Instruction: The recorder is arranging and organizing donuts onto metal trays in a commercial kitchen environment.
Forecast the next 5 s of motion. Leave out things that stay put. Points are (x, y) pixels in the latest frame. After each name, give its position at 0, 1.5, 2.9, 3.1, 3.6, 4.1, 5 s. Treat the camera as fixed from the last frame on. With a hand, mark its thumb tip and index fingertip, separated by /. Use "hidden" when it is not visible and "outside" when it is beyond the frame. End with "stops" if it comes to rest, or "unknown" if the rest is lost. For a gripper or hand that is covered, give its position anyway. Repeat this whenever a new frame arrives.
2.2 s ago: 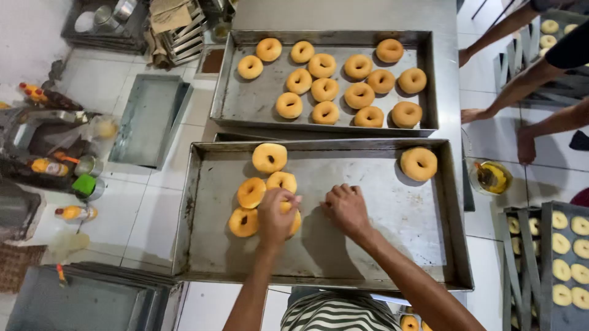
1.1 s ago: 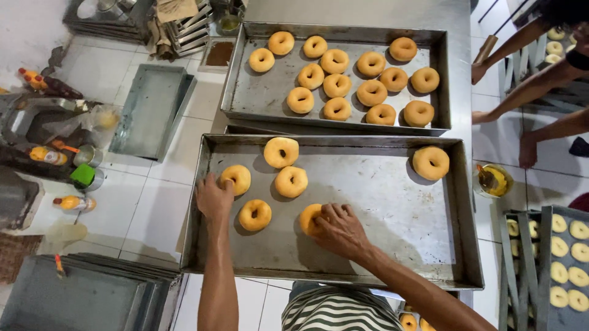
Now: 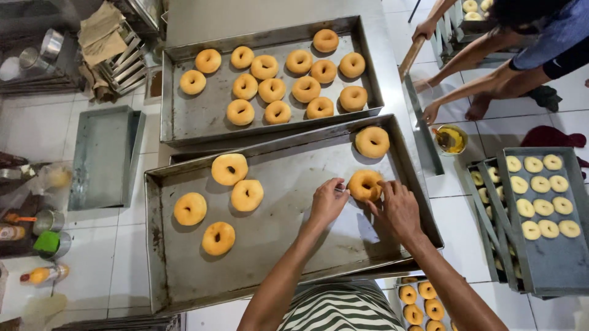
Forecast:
pale golden ring donut: (247, 195) (247, 195) (339, 213) (355, 215) (385, 222) (404, 234) (404, 234)
golden brown ring donut: (365, 185) (384, 176) (385, 176) (385, 176) (385, 176) (385, 176) (385, 186)
left hand: (348, 192)/(343, 182) (299, 192)/(296, 198) (326, 214)/(323, 207) (342, 217)/(340, 211) (375, 223)/(370, 218) (399, 247)/(395, 240) (375, 242)/(368, 231)
right hand: (368, 202)/(380, 183) (350, 195)/(355, 193) (352, 203)/(358, 208) (367, 206)/(375, 208) (398, 208)/(398, 203) (403, 207)/(407, 207) (381, 192)/(391, 188)

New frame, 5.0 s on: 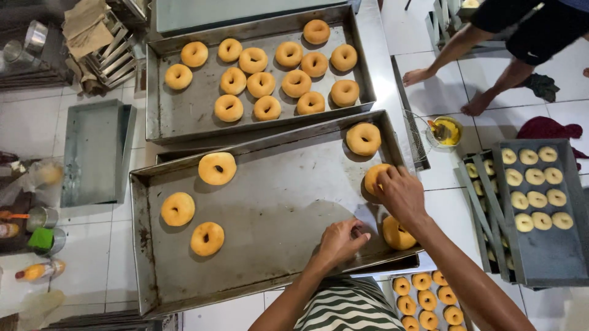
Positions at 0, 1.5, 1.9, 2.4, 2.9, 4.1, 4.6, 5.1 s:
pale golden ring donut: (217, 168) (216, 167) (230, 175) (247, 173) (315, 154) (330, 145) stops
small golden ring donut: (207, 238) (207, 238) (207, 238) (207, 238) (207, 238) (207, 238) (216, 232) (276, 188)
left hand: (368, 237)/(361, 225) (205, 171)/(195, 167) (222, 185)/(216, 186) (234, 178)/(230, 177) (304, 162)/(299, 156) (256, 195)/(262, 200) (201, 234)/(195, 237) (256, 191)/(252, 189)
right hand: (374, 185)/(384, 181) (230, 176)/(233, 167) (240, 172)/(244, 165) (261, 172)/(265, 170) (327, 156)/(333, 147) (324, 167)/(330, 167) (301, 177)/(304, 176) (306, 190)/(307, 187)

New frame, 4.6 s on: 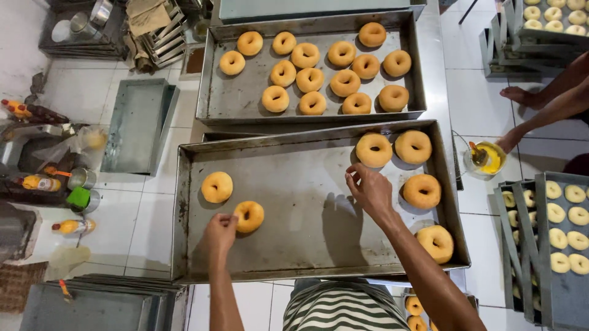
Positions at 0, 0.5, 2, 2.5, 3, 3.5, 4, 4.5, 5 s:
small yellow ring donut: (216, 187) (216, 187) (216, 187) (223, 182) (291, 157) (301, 153) (301, 154) (305, 154) (307, 153)
small golden ring donut: (248, 216) (314, 182) (337, 152) (340, 148) stops
left hand: (236, 216)/(230, 218) (296, 183)/(292, 180) (243, 184)/(240, 182) (219, 184)/(209, 184) (285, 160)/(277, 157) (296, 162)/(287, 159) (299, 164)/(289, 160) stops
right hand: (346, 175)/(349, 174) (348, 189)/(349, 186) (331, 185)/(335, 164) (338, 189)/(339, 176) (349, 190)/(349, 179) (364, 177)/(365, 168) (352, 174)/(354, 160) (344, 165)/(348, 157) (348, 164)/(353, 153)

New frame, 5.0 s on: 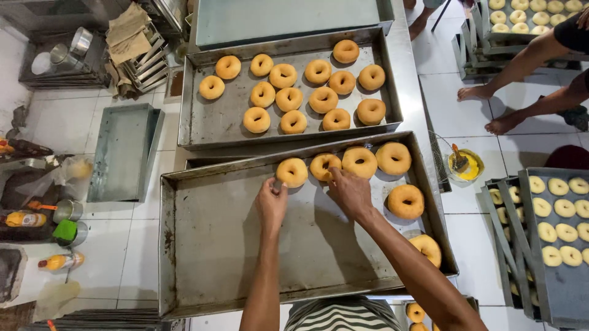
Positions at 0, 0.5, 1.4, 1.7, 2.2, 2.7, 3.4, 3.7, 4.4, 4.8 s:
golden ring donut: (336, 120) (336, 120) (334, 114) (335, 113) (339, 100) (345, 138) (358, 210) (364, 210) stops
left hand: (286, 184)/(275, 180) (313, 145)/(307, 150) (326, 114)/(320, 116) (333, 115)/(320, 114) (337, 106)/(325, 96) (338, 139)/(329, 136) (345, 209)/(338, 207) (351, 213)/(344, 207) (354, 215)/(347, 206) (355, 196)/(350, 186)
right hand: (330, 183)/(334, 172) (354, 152)/(359, 152) (346, 105)/(345, 102) (343, 110)/(344, 103) (348, 102)/(350, 84) (353, 139)/(356, 124) (365, 209)/(366, 191) (401, 198)/(402, 189) (407, 203)/(400, 186) (400, 162)/(398, 156)

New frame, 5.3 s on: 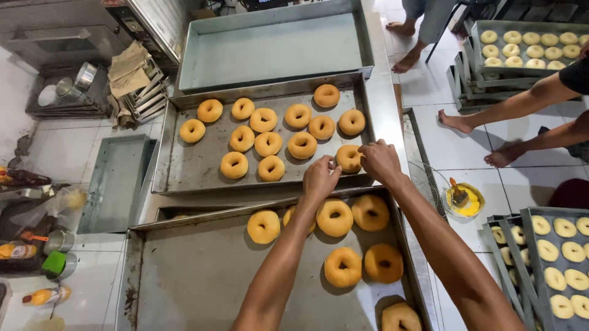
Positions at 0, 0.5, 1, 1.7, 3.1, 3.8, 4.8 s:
golden brown ring donut: (349, 158) (348, 158) (348, 162) (346, 160) (316, 294) (334, 310) (360, 325)
left hand: (340, 168)/(333, 161) (340, 156)/(333, 158) (342, 157)/(332, 154) (346, 162)/(337, 151) (295, 288)/(305, 277) (318, 312)/(309, 288) outside/(329, 307)
right hand: (362, 159)/(360, 151) (358, 146)/(358, 144) (356, 148)/(358, 144) (358, 154)/(359, 145) (315, 305)/(323, 285) (355, 316)/(354, 304) (371, 319)/(368, 309)

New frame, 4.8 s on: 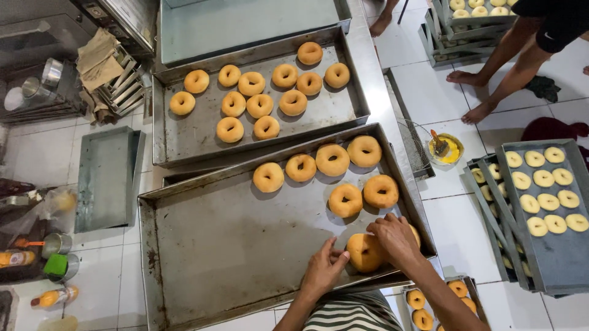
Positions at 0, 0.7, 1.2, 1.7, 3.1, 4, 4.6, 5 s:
golden brown ring donut: (380, 191) (380, 191) (380, 191) (380, 191) (380, 191) (377, 197) (375, 195) (373, 203)
golden ring donut: (345, 200) (348, 204) (340, 210) (340, 210) (340, 210) (347, 206) (342, 206) (343, 210)
left hand: (347, 254)/(336, 237) (341, 224)/(327, 209) (277, 201)/(279, 197) (263, 198)/(265, 194) (261, 198)/(265, 191) (353, 225)/(344, 186) (346, 218)/(335, 187) (280, 189)/(277, 187)
right hand: (373, 238)/(370, 231) (362, 201)/(357, 192) (326, 180)/(329, 166) (307, 181)/(313, 170) (296, 186)/(295, 178) (367, 209)/(355, 182) (368, 204)/(357, 181) (344, 177)/(351, 177)

